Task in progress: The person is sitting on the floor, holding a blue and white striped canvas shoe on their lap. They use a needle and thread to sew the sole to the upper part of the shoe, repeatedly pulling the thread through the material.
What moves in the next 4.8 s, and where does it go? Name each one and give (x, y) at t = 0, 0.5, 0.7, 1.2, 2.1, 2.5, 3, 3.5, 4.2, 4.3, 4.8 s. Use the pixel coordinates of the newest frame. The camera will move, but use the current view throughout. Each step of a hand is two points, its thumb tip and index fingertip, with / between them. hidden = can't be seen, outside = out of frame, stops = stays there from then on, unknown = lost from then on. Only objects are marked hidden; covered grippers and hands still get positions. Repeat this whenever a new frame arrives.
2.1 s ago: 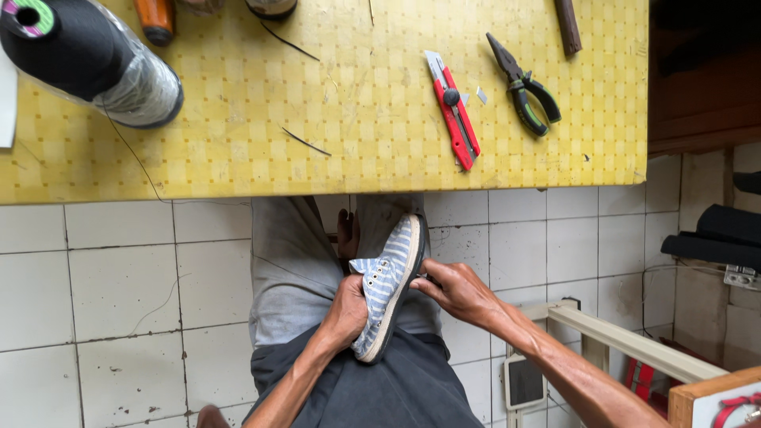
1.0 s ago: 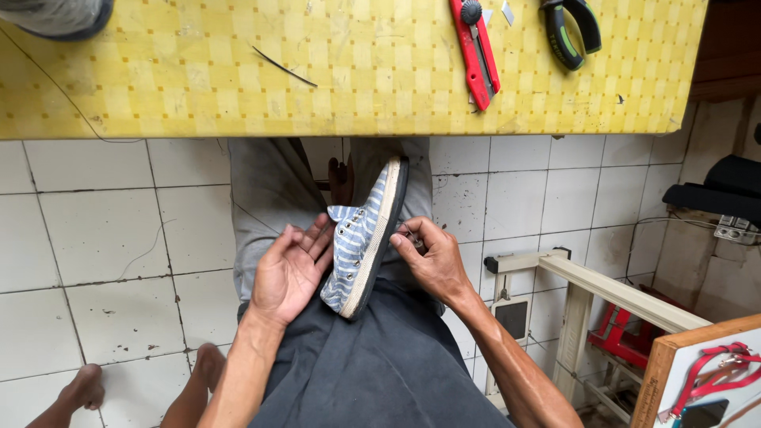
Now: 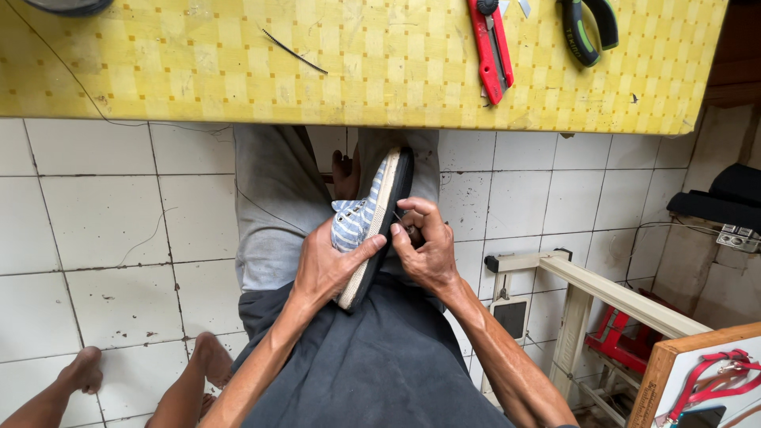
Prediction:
blue and white striped canvas shoe: (373, 221) (380, 227) (381, 222) (384, 225) (387, 225) (387, 225) (387, 225) (386, 225) (354, 214) (331, 214) (311, 217)
stitching awl needle: (409, 229) (429, 243) (429, 215) (437, 238) (438, 223) (426, 223) (421, 229) (428, 226) (600, 223) (675, 215) (479, 265)
black sewing thread: (264, 210) (270, 208) (272, 206) (277, 212) (281, 214) (277, 215) (276, 216) (277, 217) (478, 198) (495, 203) (407, 210)
left hand: (387, 235)/(365, 237) (380, 237)/(370, 227) (375, 229)/(370, 226) (382, 234)/(370, 240) (386, 236)/(370, 244) (383, 235)/(367, 244) (383, 234)/(368, 244) (382, 234)/(366, 245) (351, 232)/(350, 238) (331, 231)/(329, 243) (309, 238)/(294, 266)
right hand: (399, 226)/(403, 205) (418, 241)/(410, 237) (429, 224)/(417, 218) (430, 240)/(429, 222) (433, 223)/(433, 217) (426, 224)/(422, 221) (421, 233)/(417, 227) (426, 230)/(422, 224) (613, 202)/(632, 200) (662, 220)/(675, 218) (476, 271)/(475, 264)

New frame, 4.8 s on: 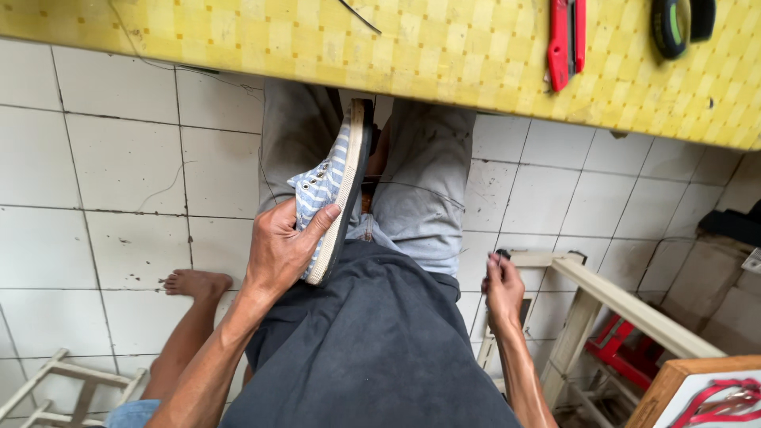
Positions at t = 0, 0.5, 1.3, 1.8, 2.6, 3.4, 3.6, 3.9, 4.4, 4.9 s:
blue and white striped canvas shoe: (337, 188) (355, 219) (390, 230) (390, 236) (409, 229) (399, 226) (398, 226) (396, 223) (400, 226) (405, 231)
stitching awl needle: (497, 258) (413, 209) (450, 170) (452, 174) (476, 193) (470, 192) (471, 189) (472, 182) (484, 195) (479, 200)
black sewing thread: (430, 193) (401, 205) (281, 193) (292, 197) (289, 198) (296, 200) (253, 196) (301, 151) (299, 157) (299, 157)
left hand: (332, 209)/(313, 236) (355, 226)/(334, 252) (372, 224)/(362, 245) (322, 231)/(307, 254) (374, 128)/(378, 145) (398, 144)/(377, 122) (387, 161)/(363, 132) (293, 184)/(253, 151) (399, 222)/(384, 229) (420, 261)/(422, 245)
right hand: (493, 263)/(493, 257) (426, 193)/(409, 204) (419, 171)/(425, 167) (415, 178)/(422, 175) (444, 181)/(452, 183) (437, 181)/(444, 182) (438, 179)/(445, 179) (440, 173)/(448, 176) (452, 181)/(459, 184) (448, 198)/(455, 198)

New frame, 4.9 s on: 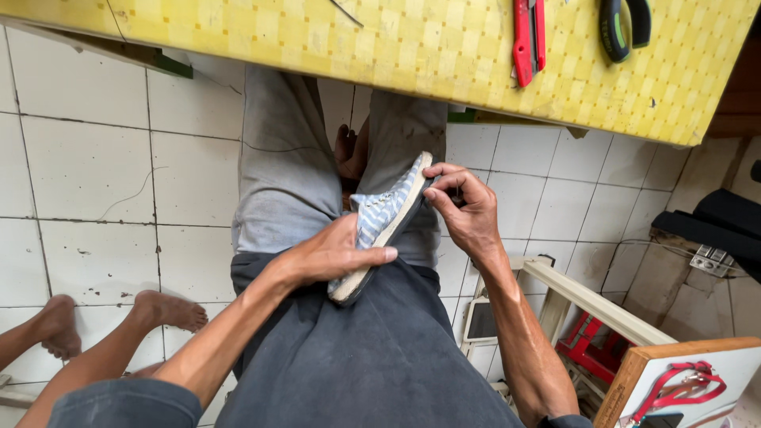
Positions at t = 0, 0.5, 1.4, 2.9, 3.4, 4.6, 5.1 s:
blue and white striped canvas shoe: (385, 224) (387, 218) (372, 241) (375, 240) (384, 239) (396, 211) (399, 222)
stitching awl needle: (454, 195) (476, 218) (431, 231) (423, 225) (447, 237) (457, 211) (460, 223)
left hand: (401, 249)/(402, 235) (403, 221)/(402, 213) (374, 224)/(381, 212) (376, 224)/(381, 216) (397, 239)/(396, 229) (394, 221)/(395, 207) (360, 200)/(367, 189)
right hand: (425, 194)/(432, 193) (453, 205)/(459, 209) (428, 245)/(425, 220) (425, 241)/(418, 222) (441, 238)/(439, 231) (437, 209)/(438, 203) (444, 218)/(442, 216)

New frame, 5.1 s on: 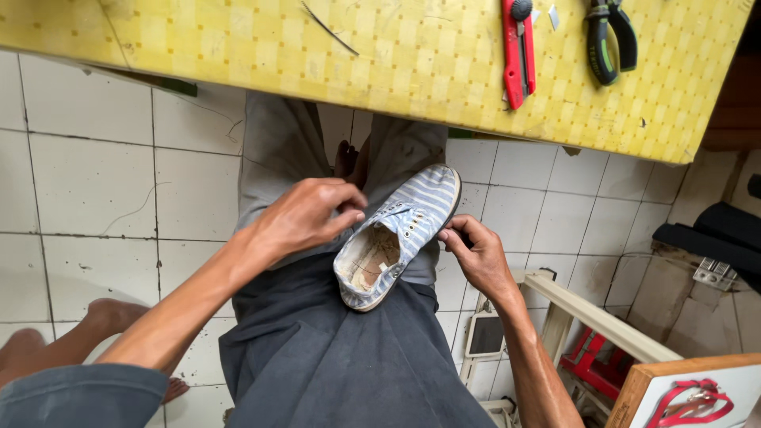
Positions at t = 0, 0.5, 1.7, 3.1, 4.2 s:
stitching awl needle: (459, 237) (459, 231) (452, 234) (443, 232) (440, 240)
black sewing thread: (262, 166) (266, 185) (280, 189) (258, 179) (269, 186)
left hand: (360, 215)/(367, 205) (357, 291)/(355, 292) (403, 212)/(404, 223) (407, 219)/(409, 210) (337, 224)/(343, 237)
right hand: (443, 232)/(442, 230) (440, 229)/(440, 233) (434, 236)/(436, 230) (422, 234)/(430, 237) (418, 231)/(422, 231)

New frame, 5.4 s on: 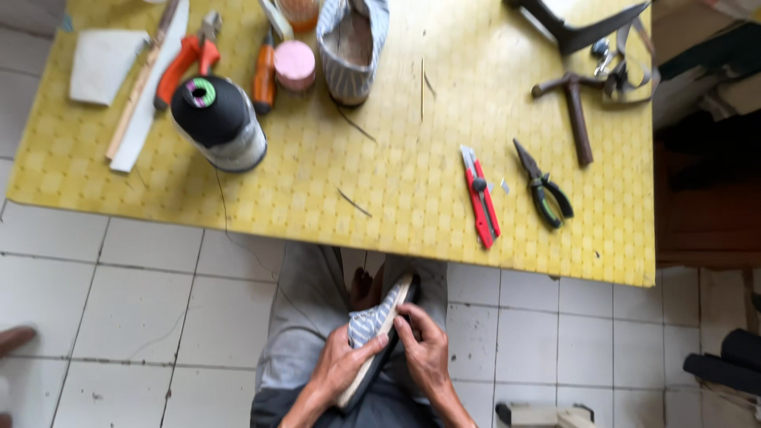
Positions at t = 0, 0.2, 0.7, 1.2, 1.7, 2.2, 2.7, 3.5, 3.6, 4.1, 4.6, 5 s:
blue and white striped canvas shoe: (377, 333) (376, 340) (400, 352) (390, 346) (395, 345) (398, 348) (405, 345) (407, 339) (405, 331) (420, 329) (403, 343) (388, 337)
stitching awl needle: (410, 326) (424, 339) (445, 343) (441, 350) (459, 369) (475, 363) (472, 341) (451, 344) (453, 356) (467, 358) (500, 348) (541, 388)
black sewing thread: (285, 300) (294, 309) (303, 315) (303, 307) (313, 311) (320, 314) (317, 312) (314, 314) (314, 313) (311, 307) (457, 335) (484, 351)
left hand: (386, 338)/(386, 322) (379, 335)/(378, 331) (399, 349)/(406, 339) (383, 344)/(379, 362) (384, 331)/(372, 356) (390, 342)/(376, 367) (401, 354)/(394, 366) (405, 355)/(397, 361) (404, 364)/(395, 366) (417, 368)/(424, 375) (406, 357)/(402, 346) (376, 338)/(375, 334)
right hand: (399, 321)/(400, 309) (410, 338)/(411, 334) (452, 350)/(447, 349) (426, 347)/(426, 331) (454, 368)/(448, 353) (454, 351)/(458, 340) (455, 342)/(453, 359) (452, 348)/(448, 354) (455, 348)/(451, 362) (444, 351)/(447, 357) (480, 335)/(479, 334) (547, 374)/(547, 379)

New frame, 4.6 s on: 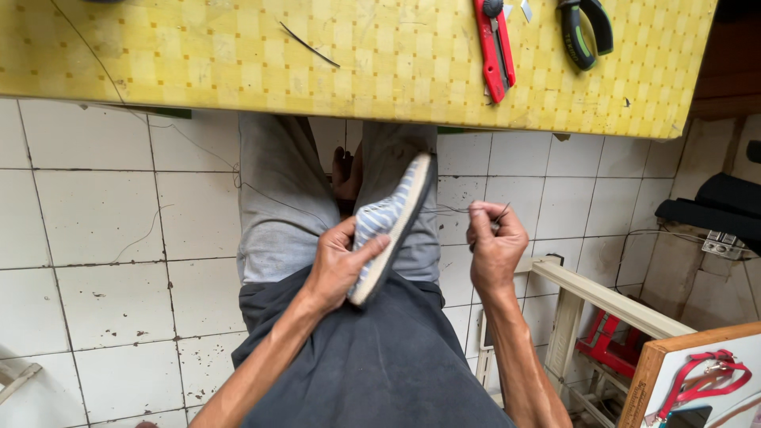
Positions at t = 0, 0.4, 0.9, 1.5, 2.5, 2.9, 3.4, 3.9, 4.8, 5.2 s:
blue and white striped canvas shoe: (390, 226) (372, 219) (378, 222) (366, 205) (392, 240) (381, 237) (399, 228) (406, 212) (401, 211) (398, 225)
stitching awl needle: (498, 219) (533, 249) (544, 352) (411, 208) (437, 205) (424, 189) hidden hidden hidden hidden
black sewing thread: (452, 210) (477, 222) (467, 275) (273, 189) (277, 205) (265, 206) (210, 158) (251, 212) (249, 210) (203, 175)
left hand: (394, 240)/(389, 228) (358, 222)/(356, 217) (363, 234)/(367, 233) (355, 253)/(350, 237) (349, 267)/(346, 276) (310, 219)/(322, 232) (357, 184)/(360, 194) (366, 182)/(363, 189) (381, 178)/(357, 166) (300, 171)/(285, 154)
right hand: (476, 207)/(475, 206) (540, 236)/(539, 241) (546, 350)/(551, 351) (417, 202)/(397, 204) (427, 205)/(425, 202) (402, 183)/(404, 182) (428, 187)/(431, 186) (435, 176)/(438, 175) (429, 174)/(432, 172) (434, 181)/(441, 182)

